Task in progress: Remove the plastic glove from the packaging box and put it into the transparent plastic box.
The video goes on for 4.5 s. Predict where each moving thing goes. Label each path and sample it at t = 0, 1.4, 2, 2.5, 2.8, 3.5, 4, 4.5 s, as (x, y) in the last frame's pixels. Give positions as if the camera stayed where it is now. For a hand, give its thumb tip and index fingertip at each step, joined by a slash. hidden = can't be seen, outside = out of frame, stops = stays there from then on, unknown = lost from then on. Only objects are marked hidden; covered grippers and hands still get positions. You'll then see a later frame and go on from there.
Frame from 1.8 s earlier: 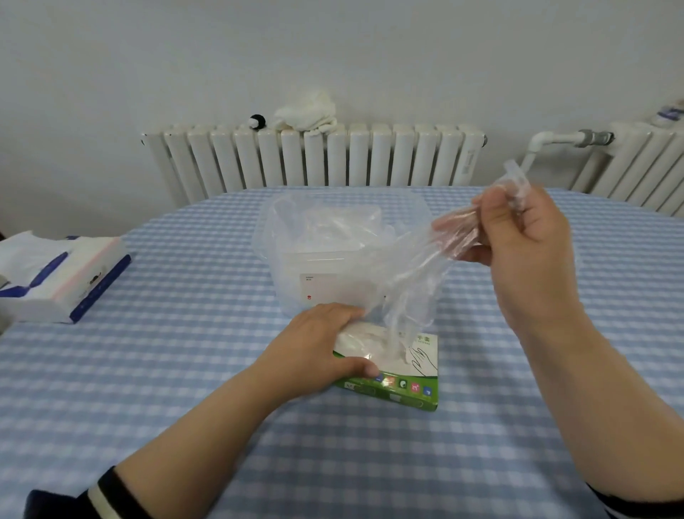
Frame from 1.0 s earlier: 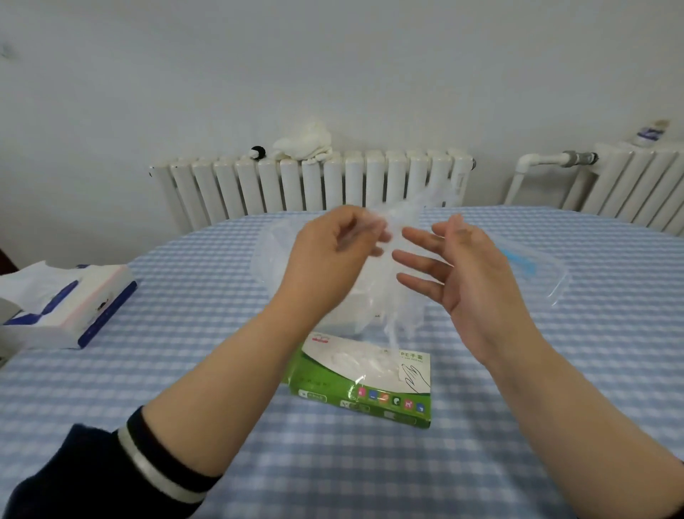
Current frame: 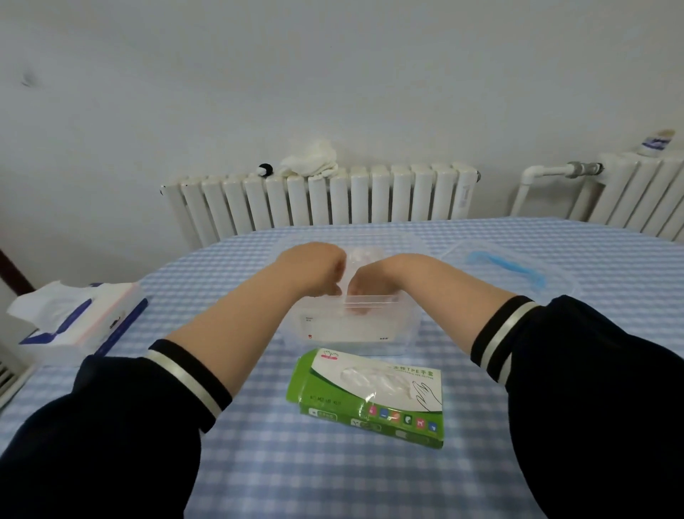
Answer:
clear plastic glove: hidden hidden (369, 375) (383, 369) (385, 363) (375, 368) (444, 289) (383, 337)
left hand: (332, 283)/(331, 270) (383, 398)/(371, 356) (386, 404)/(374, 367) (398, 405)/(378, 371) (390, 401)/(372, 365) (387, 408)/(372, 365) (380, 407)/(365, 359) (417, 345)/(376, 267)
right hand: (348, 311)/(354, 307) (375, 370)/(384, 369) (372, 352)/(379, 360) (388, 333)/(389, 343) (387, 322)/(391, 331) (374, 342)/(370, 354) (472, 240)/(459, 261) (419, 263)/(382, 315)

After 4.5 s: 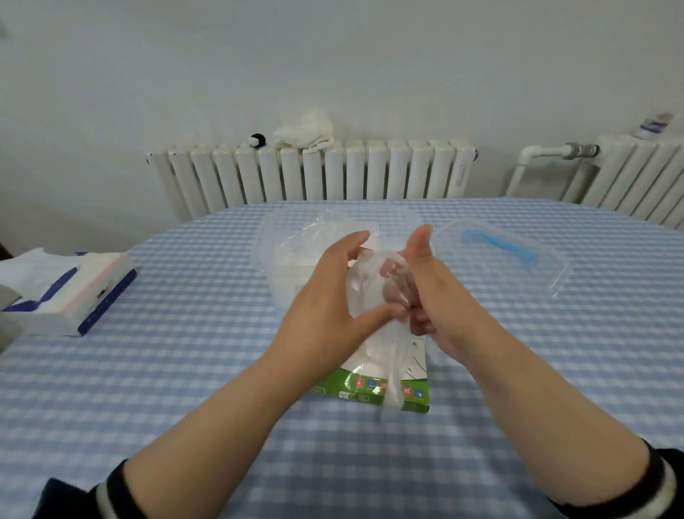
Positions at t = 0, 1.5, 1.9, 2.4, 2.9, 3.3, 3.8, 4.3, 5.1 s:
clear plastic glove: (379, 305) (335, 250) (339, 262) (337, 264) hidden hidden hidden hidden hidden
clear plastic glove: hidden hidden hidden hidden hidden hidden (365, 345) (408, 303) (348, 234)
left hand: (414, 313)/(374, 235) (316, 242)/(320, 201) (327, 256)/(314, 249) (314, 276)/(312, 256) (359, 307)/(356, 301) (367, 367)/(353, 312) (368, 372)/(349, 322) (370, 374)/(355, 323) (307, 194)/(306, 212)
right hand: (421, 227)/(379, 284) (335, 284)/(336, 233) (350, 280)/(350, 241) (347, 277)/(352, 253) (364, 291)/(375, 301) (357, 341)/(363, 333) (371, 301)/(373, 311) (468, 201)/(458, 218) (422, 184)/(427, 171)

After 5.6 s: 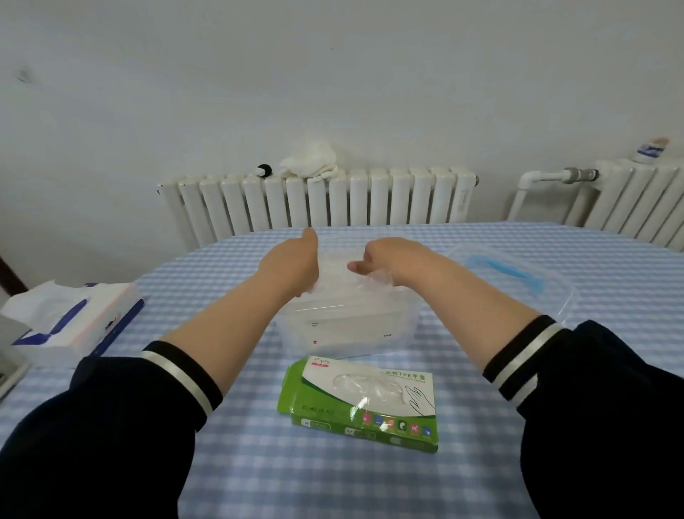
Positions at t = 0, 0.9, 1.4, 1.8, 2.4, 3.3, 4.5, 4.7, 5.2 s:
clear plastic glove: (340, 278) (330, 289) hidden hidden hidden hidden hidden hidden hidden
clear plastic glove: hidden hidden hidden hidden (371, 373) (399, 317) (343, 267) (333, 275) (341, 293)
left hand: (302, 275)/(309, 235) (304, 295)/(302, 281) (359, 360)/(345, 350) (378, 408)/(359, 358) (382, 413)/(356, 371) (414, 381)/(375, 306) (304, 268)/(304, 219) (309, 276)/(319, 236) (330, 319)/(337, 318)
right hand: (351, 259)/(375, 261) (346, 288)/(344, 273) (364, 351)/(358, 348) (367, 368)/(378, 371) (379, 332)/(379, 340) (442, 271)/(441, 296) (370, 240)/(377, 230) (356, 263)/(361, 247) (346, 277)/(346, 260)

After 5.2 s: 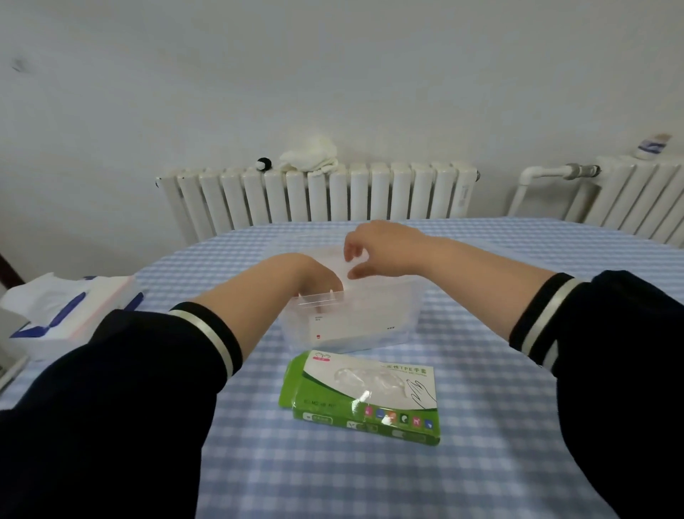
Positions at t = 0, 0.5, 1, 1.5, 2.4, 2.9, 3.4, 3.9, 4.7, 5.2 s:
clear plastic glove: hidden hidden hidden hidden (388, 313) (366, 288) (342, 263) (341, 279) hidden hidden
left hand: (331, 313)/(338, 312) (324, 272)/(329, 271) (362, 390)/(358, 345) (366, 392)/(354, 338) (296, 317)/(281, 299) (357, 222)/(343, 191) (297, 245)/(309, 250) (323, 306)/(305, 288) (367, 380)/(360, 351) (365, 388)/(359, 360)
right hand: (348, 271)/(347, 254) (377, 277)/(368, 267) (368, 373)/(361, 360) (372, 365)/(381, 371) (432, 249)/(426, 284) (394, 283)/(413, 282) (394, 243)/(383, 249) (379, 272)/(369, 256) (365, 374)/(359, 352) (377, 366)/(382, 377)

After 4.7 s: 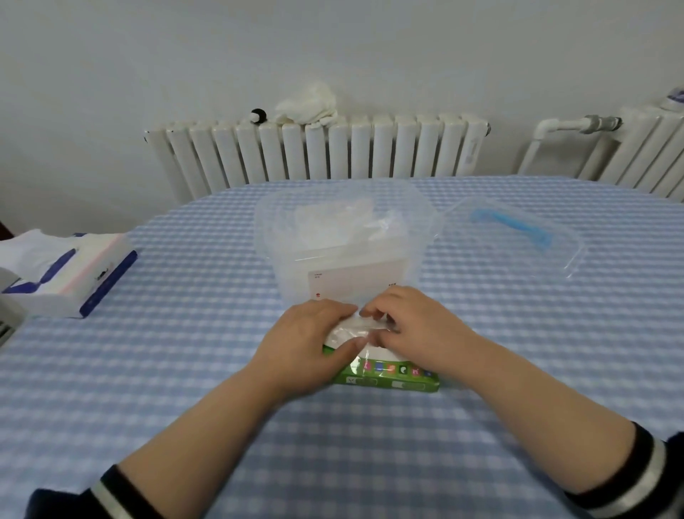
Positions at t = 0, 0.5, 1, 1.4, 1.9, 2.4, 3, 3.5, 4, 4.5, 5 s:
clear plastic glove: hidden hidden (374, 325) (394, 312) (397, 289) (422, 335) (361, 210) (336, 223) (332, 243) (336, 233) hidden
left hand: (364, 336)/(358, 308) (362, 343)/(357, 317) (370, 346)/(357, 326) (372, 350)/(359, 324) (360, 267)/(355, 254) (460, 320)/(458, 217) (315, 151)/(318, 152) (293, 206)/(310, 208) (297, 226)/(304, 230) (321, 219)/(303, 218) (365, 327)/(359, 304)
right hand: (363, 330)/(357, 309) (375, 322)/(380, 333) (383, 289)/(384, 298) (415, 257)/(415, 265) (434, 246)/(424, 266) (423, 290)/(426, 296) (400, 174)/(410, 183) (353, 198)/(358, 159) (345, 240)/(347, 234) (348, 233)/(365, 221) (364, 287)/(366, 293)

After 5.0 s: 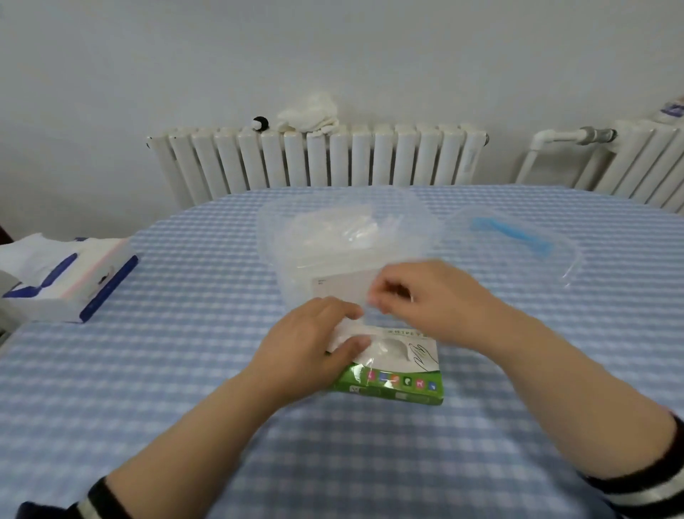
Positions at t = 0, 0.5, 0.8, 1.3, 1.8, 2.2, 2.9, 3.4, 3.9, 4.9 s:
clear plastic glove: hidden hidden (360, 343) (408, 277) (422, 310) (373, 245) (348, 230) (337, 243) (343, 236) hidden
left hand: (367, 335)/(361, 311) (371, 364)/(361, 320) (375, 373)/(362, 322) (376, 370)/(363, 316) (445, 318)/(414, 253) (358, 155)/(361, 154) (333, 242)/(311, 221) (322, 266)/(299, 243) (317, 202)/(324, 203) (371, 358)/(359, 325)
right hand: (366, 295)/(368, 300) (368, 323)/(373, 325) (363, 327)/(377, 335) (439, 218)/(441, 241) (417, 241)/(416, 279) (412, 229)/(441, 247) (366, 206)/(371, 166) (369, 249)/(373, 248) (366, 199)/(367, 190) (369, 328)/(384, 337)

